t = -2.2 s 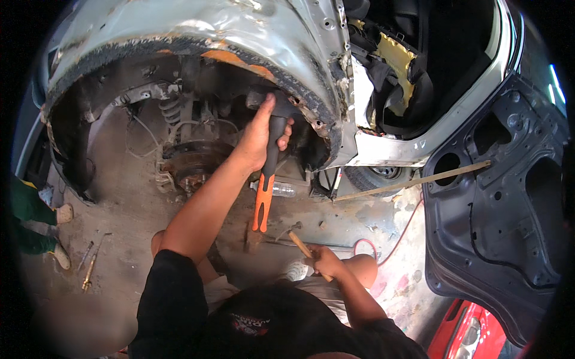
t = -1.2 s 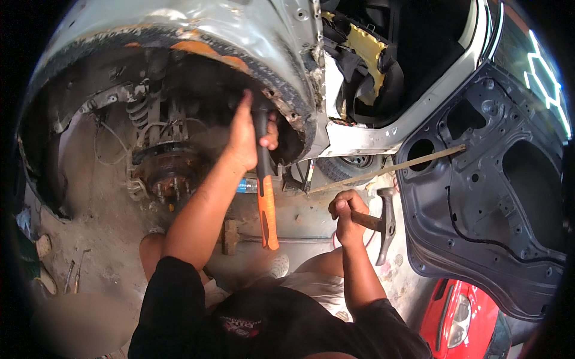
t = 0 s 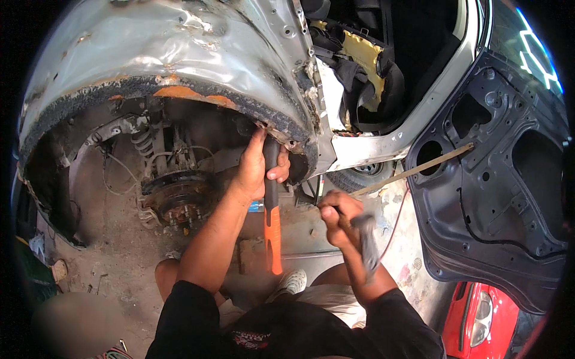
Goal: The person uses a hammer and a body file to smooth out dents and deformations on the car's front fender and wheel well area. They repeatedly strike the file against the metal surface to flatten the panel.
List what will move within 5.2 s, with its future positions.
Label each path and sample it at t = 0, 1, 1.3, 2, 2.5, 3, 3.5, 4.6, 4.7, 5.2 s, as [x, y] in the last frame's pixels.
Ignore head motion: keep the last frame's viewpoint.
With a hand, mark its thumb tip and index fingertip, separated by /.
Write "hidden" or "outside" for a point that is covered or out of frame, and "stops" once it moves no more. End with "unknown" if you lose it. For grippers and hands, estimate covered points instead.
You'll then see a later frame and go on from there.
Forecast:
club hammer with orange and black handle: [271, 184] [266, 187] [271, 187] [273, 169] [258, 159] [272, 158] [277, 163] [273, 164] [276, 163] [278, 160]
body hammer with wooden handle: [358, 229] [322, 187] [331, 185] [374, 226] [324, 227] [340, 200] [363, 207] [350, 169] [387, 196] [327, 233]
left hand: [257, 125]/[282, 148] [262, 123]/[282, 151] [262, 127]/[284, 153] [268, 115]/[290, 112] [273, 119]/[289, 111] [278, 120]/[295, 116] [262, 122]/[281, 120] [241, 118]/[272, 118] [249, 119]/[273, 119] [269, 122]/[287, 121]
right hand: [319, 200]/[323, 205] [317, 178]/[327, 188] [323, 177]/[329, 185] [350, 215]/[353, 221] [338, 244]/[340, 231] [366, 218]/[361, 205] [343, 212]/[342, 208] [345, 189]/[340, 195] [363, 198]/[355, 197] [344, 250]/[341, 238]

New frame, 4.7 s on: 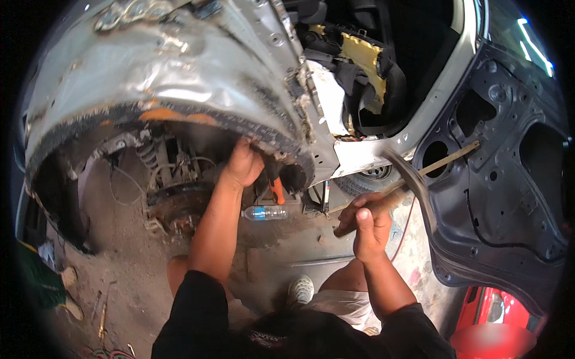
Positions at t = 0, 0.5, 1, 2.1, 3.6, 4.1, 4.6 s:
body hammer with wooden handle: [385, 203] [325, 242] [312, 220] [312, 275] [292, 263] [278, 243] [282, 282]
left hand: [245, 130]/[269, 129] [264, 132]/[282, 131] [264, 129]/[283, 126] [270, 130]/[287, 124] [284, 133]/[297, 138] [281, 133]/[294, 135] [268, 132]/[283, 121]
right hand: [359, 206]/[352, 205] [342, 259]/[339, 247] [332, 242]/[320, 232] [325, 256]/[319, 243] [310, 248]/[307, 243] [297, 256]/[299, 246] [303, 287]/[303, 272]

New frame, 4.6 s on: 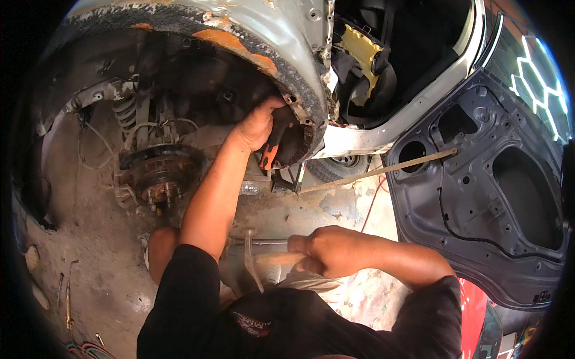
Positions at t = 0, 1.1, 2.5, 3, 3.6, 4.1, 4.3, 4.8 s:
club hammer with orange and black handle: [276, 136] [276, 130] [266, 159] [270, 148] [267, 139] [268, 134] [268, 132] [248, 140]
body hammer with wooden handle: [280, 258] [290, 248] [297, 185] [306, 174] [285, 215] [289, 188] [302, 175] [266, 220]
left hand: [281, 101]/[295, 94] [277, 90]/[293, 78] [289, 96]/[306, 97] [290, 94]/[308, 96] [290, 92]/[304, 86] [286, 92]/[302, 81] [287, 95]/[301, 86] [258, 81]/[266, 90]
right hand: [304, 263]/[302, 248] [316, 250]/[312, 241] [302, 223]/[304, 217] [299, 205]/[301, 205] [299, 214]/[299, 208] [287, 211]/[288, 209] [305, 194]/[304, 192] [282, 231]/[284, 225]

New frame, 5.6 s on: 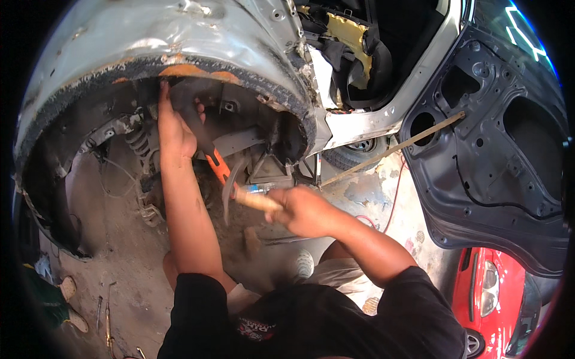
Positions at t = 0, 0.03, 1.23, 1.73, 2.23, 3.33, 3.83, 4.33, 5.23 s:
club hammer with orange and black handle: [203, 139] [204, 140] [187, 145] [186, 147] [187, 149] [202, 199] [203, 206] [215, 204] [220, 197]
body hammer with wooden handle: [260, 202] [258, 211] [260, 195] [284, 163] [253, 228] [278, 264] [275, 262] [277, 262] hidden
left hand: [162, 85]/[189, 88] [162, 85]/[189, 88] [134, 94]/[164, 94] [135, 94]/[166, 94] [137, 98]/[168, 103] [167, 155]/[188, 159] [207, 165]/[208, 164] [192, 153]/[207, 160] [196, 143]/[218, 153]
right hand: [270, 208]/[276, 201] [272, 207]/[279, 200] [266, 206]/[270, 201] [279, 187]/[281, 183] [266, 235]/[267, 236] [290, 268]/[287, 266] [289, 267]/[283, 262] [287, 270]/[284, 261] [288, 265]/[285, 259]

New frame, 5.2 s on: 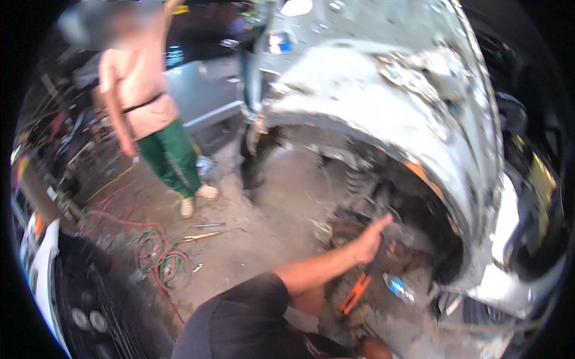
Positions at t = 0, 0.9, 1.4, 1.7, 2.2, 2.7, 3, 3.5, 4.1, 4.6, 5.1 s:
club hammer with orange and black handle: [375, 262] [407, 218] [387, 205] [386, 205] [384, 203] [385, 208] [383, 206] stops
body hammer with wooden handle: hidden [352, 348] [415, 283] [349, 337] [435, 275] [431, 272] [441, 259] [380, 296] [381, 291] [426, 276] [417, 285]
left hand: [390, 215]/[398, 233] [401, 162]/[420, 175] [372, 148]/[393, 158] [364, 147]/[386, 154] [364, 146]/[387, 154] [363, 147]/[386, 155] [361, 146]/[384, 153] [358, 145]/[381, 153] [350, 143]/[373, 150] stops
right hand: [356, 350]/[359, 345] [368, 358]/[371, 343] [389, 325]/[394, 317] [366, 348]/[374, 339] [397, 322]/[400, 315] [417, 291]/[425, 290] [421, 284]/[429, 281] [395, 303]/[400, 298] [392, 301]/[397, 297] [413, 293]/[417, 289] [411, 303]/[415, 295]

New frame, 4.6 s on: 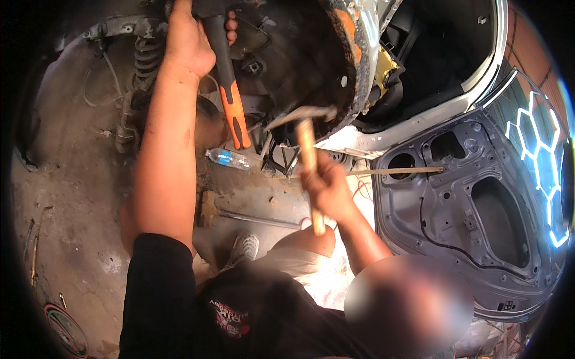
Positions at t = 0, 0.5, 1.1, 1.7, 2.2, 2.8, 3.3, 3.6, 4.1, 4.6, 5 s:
club hammer with orange and black handle: [226, 72] [226, 72] [218, 65] [206, 60] [204, 58] [200, 62] [200, 58] [195, 59] [190, 61] [189, 62] [204, 66]
body hammer with wooden handle: [307, 148] [301, 160] [271, 183] [319, 129] [263, 188] [320, 95] [295, 80] [274, 99] [239, 156] [295, 63] [254, 195]
left hand: outside outside outside outside outside outside outside outside outside outside outside/[196, 2]
right hand: [302, 171]/[302, 165] [306, 182]/[302, 172] [290, 199]/[290, 186] [316, 160]/[317, 150] [292, 187]/[295, 173] [320, 130]/[333, 125] [286, 154]/[294, 138] [284, 161]/[290, 142] [277, 158]/[282, 145] [313, 107]/[317, 92] [268, 214]/[265, 199]

